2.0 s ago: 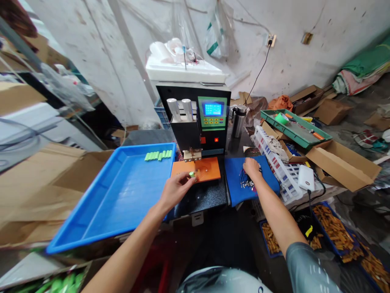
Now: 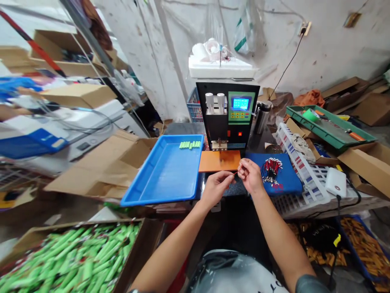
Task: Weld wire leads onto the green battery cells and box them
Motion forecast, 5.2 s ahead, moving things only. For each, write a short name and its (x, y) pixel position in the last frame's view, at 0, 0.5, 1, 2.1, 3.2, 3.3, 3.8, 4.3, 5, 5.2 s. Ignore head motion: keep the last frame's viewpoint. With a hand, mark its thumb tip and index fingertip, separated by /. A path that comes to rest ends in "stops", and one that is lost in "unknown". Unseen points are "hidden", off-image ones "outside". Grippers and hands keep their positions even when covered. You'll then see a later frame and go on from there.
green battery cell: (191, 146) (191, 146) (191, 146) (193, 153) (220, 156) stops
red and black wire lead: (238, 172) (222, 173) (226, 162) (226, 158) (224, 155) (224, 155) (224, 155) (224, 155) (226, 158) (227, 164)
left hand: (234, 176)/(234, 178) (223, 173)/(220, 179) (195, 150)/(195, 153) (194, 156)/(196, 155) (222, 159)/(224, 155) (222, 159)/(224, 155) (222, 159)/(223, 156) (221, 159)/(222, 157) (224, 159)/(224, 158) (224, 161)/(223, 160)
right hand: (242, 161)/(242, 163) (222, 174)/(224, 176) (225, 159)/(226, 162) (228, 155)/(228, 158) (222, 152)/(222, 154) (222, 152)/(222, 154) (222, 153)/(222, 154) (222, 153)/(222, 154) (225, 157)/(226, 159) (228, 162)/(229, 163)

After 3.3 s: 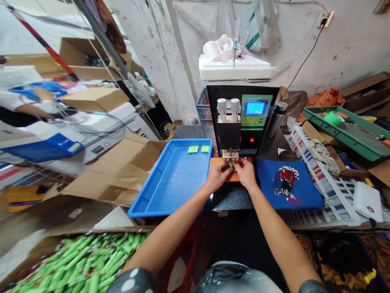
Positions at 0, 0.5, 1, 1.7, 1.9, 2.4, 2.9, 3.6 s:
green battery cell: (231, 165) (231, 165) (231, 165) (232, 166) (233, 167) (239, 172) (233, 172) (231, 165)
red and black wire lead: (235, 164) (235, 164) (235, 164) (237, 168) (239, 175) (238, 186) (238, 179) (237, 165)
left hand: (233, 169)/(235, 164) (233, 168)/(234, 164) (232, 169)/(233, 166) (235, 170)/(235, 167) (236, 172)/(234, 170) (243, 176)/(240, 175) (236, 172)/(235, 170) (233, 169)/(234, 167)
right hand: (233, 162)/(233, 163) (233, 162)/(233, 163) (233, 162)/(233, 163) (236, 167)/(237, 170) (240, 173)/(241, 174) (233, 186)/(234, 187) (242, 177)/(242, 178) (237, 163)/(238, 166)

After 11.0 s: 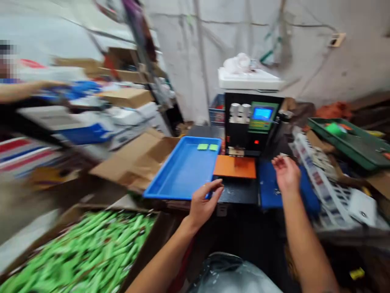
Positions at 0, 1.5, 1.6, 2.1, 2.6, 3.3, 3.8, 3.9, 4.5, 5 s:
green battery cell: (199, 146) (199, 146) (199, 146) (199, 146) (200, 147) (223, 157) (239, 163) stops
red and black wire lead: (276, 160) (242, 181) (243, 180) (240, 171) (240, 163) (247, 162) (247, 162) (246, 162) (243, 161) (242, 161)
left hand: (223, 189)/(224, 182) (247, 187)/(238, 192) (245, 187)/(238, 191) (222, 163)/(221, 167) (202, 148)/(203, 147) (226, 160)/(224, 158) (242, 166)/(241, 164) stops
right hand: (281, 153)/(280, 155) (243, 183)/(243, 183) (243, 183)/(243, 185) (241, 168)/(242, 172) (238, 162)/(240, 166) (248, 160)/(248, 162) (247, 160)/(247, 162) (245, 160)/(245, 162) (241, 161)/(241, 160) (241, 160)/(241, 160)

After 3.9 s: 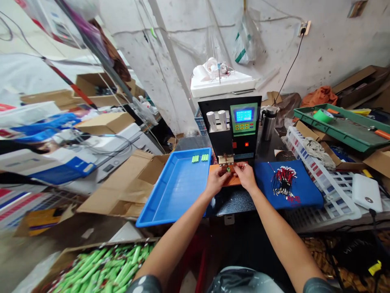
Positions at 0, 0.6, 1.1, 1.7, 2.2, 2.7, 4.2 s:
green battery cell: (229, 169) (228, 167) (226, 167) (227, 167) (230, 170) (232, 177) (226, 172)
red and black wire lead: (235, 167) (232, 166) (231, 167) (231, 167) (235, 170) (236, 184) (235, 172)
right hand: (233, 165)/(235, 167) (230, 167)/(230, 166) (230, 166)/(230, 165) (229, 167)/(230, 167) (233, 171)/(235, 169) (233, 190)/(235, 184) (235, 170)/(236, 171)

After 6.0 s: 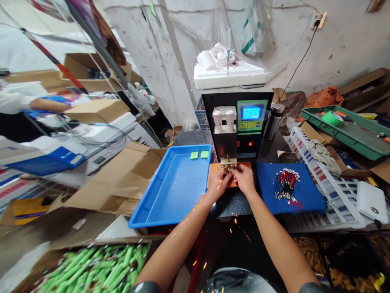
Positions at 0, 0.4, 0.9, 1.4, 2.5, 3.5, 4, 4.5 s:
red and black wire lead: (234, 168) (233, 175) (234, 177) (234, 179) hidden hidden hidden hidden
red and black wire lead: hidden hidden (273, 166) (279, 155) hidden (249, 189) (239, 187) (237, 176)
left hand: (231, 173)/(232, 174) (233, 175)/(232, 175) (234, 176)/(232, 178) (232, 179)/(234, 178) (131, 257)/(131, 258) (247, 197)/(245, 194) (240, 192)/(236, 196) (196, 159)/(196, 161)
right hand: (232, 168)/(233, 171) (253, 168)/(252, 169) (274, 167)/(273, 166) (275, 160)/(273, 161) unknown

